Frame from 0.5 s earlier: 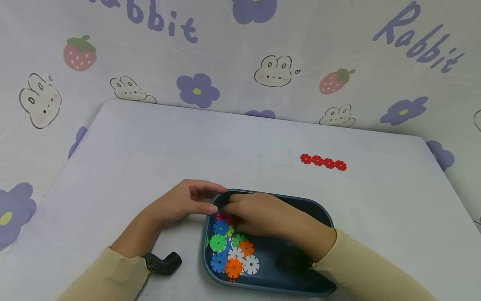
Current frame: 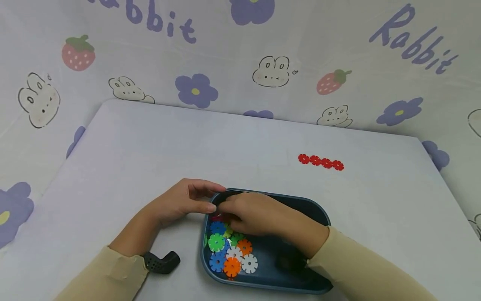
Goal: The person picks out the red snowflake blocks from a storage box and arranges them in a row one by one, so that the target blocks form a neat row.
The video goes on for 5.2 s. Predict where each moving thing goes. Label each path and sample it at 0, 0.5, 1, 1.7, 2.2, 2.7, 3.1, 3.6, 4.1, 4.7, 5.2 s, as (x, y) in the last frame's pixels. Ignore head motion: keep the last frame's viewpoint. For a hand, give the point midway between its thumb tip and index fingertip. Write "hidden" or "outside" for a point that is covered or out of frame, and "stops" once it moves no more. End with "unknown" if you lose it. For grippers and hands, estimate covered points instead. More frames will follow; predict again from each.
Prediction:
red snowflake block: (228, 218) (229, 219) (234, 209) (252, 192) (323, 145) (352, 150) (352, 164) stops
right hand: (229, 215) (228, 212) (236, 205) (254, 190) (317, 147) (345, 148) (344, 161) (343, 163) (343, 163) (343, 161) (341, 136)

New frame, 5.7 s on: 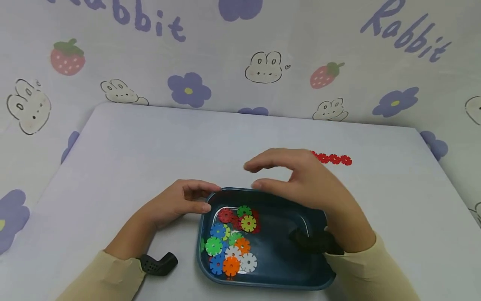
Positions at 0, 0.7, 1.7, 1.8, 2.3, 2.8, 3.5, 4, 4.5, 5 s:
red snowflake block: (225, 216) (225, 217) (231, 224) (231, 224) (226, 222) (228, 212) (270, 165) (303, 143) (293, 152) (288, 153)
right hand: (255, 176) (231, 216) (235, 222) (235, 223) (230, 219) (230, 209) (271, 167) (299, 142) (290, 152) (287, 153)

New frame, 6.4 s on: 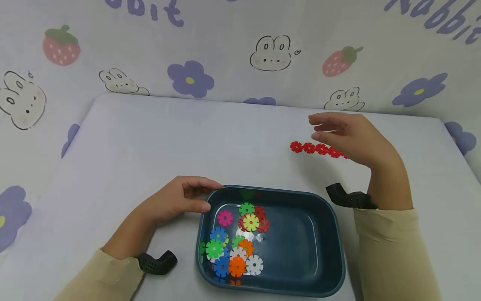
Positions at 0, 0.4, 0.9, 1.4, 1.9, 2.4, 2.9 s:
red snowflake block: (243, 223) (243, 223) (243, 223) (242, 220) (241, 217) (240, 214) (244, 192)
right hand: (308, 131) (255, 195) (239, 216) (244, 224) (241, 221) (233, 218) (235, 195)

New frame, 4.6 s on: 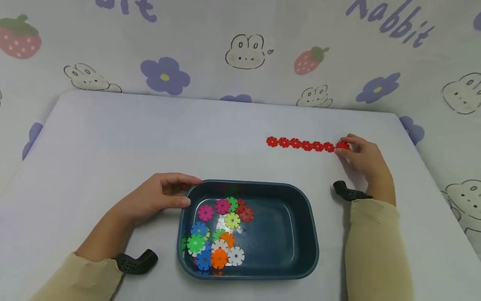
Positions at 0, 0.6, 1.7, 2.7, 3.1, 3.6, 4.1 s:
red snowflake block: (240, 207) (240, 207) (240, 207) (234, 213) (232, 215) (226, 206) (227, 192)
right hand: (333, 143) (332, 145) (260, 160) (240, 205) (236, 213) (228, 209) (224, 193)

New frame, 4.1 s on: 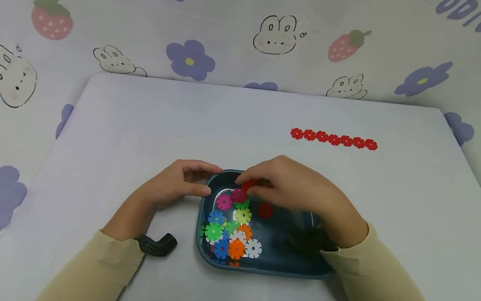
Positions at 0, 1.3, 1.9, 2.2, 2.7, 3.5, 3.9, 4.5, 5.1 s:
red snowflake block: (250, 185) (385, 142) (384, 145) stops
red snowflake block: (265, 211) (265, 211) (265, 211) (265, 211) (265, 211) (265, 211) (265, 211) (262, 212) (257, 193)
right hand: (246, 186) (375, 139) (376, 144) (379, 140) (346, 121) (261, 189) (259, 204) (263, 209) (256, 194)

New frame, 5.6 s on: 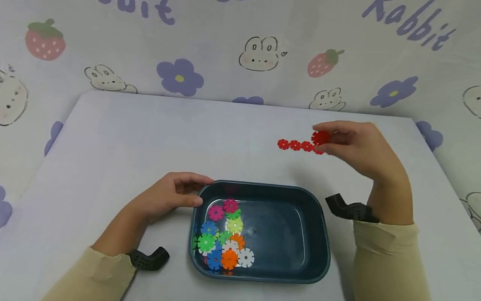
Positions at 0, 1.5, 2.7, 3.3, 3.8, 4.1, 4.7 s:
red snowflake block: (320, 138) (375, 154) (373, 153) (372, 153) stops
right hand: (313, 140) (368, 149) (365, 148) stops

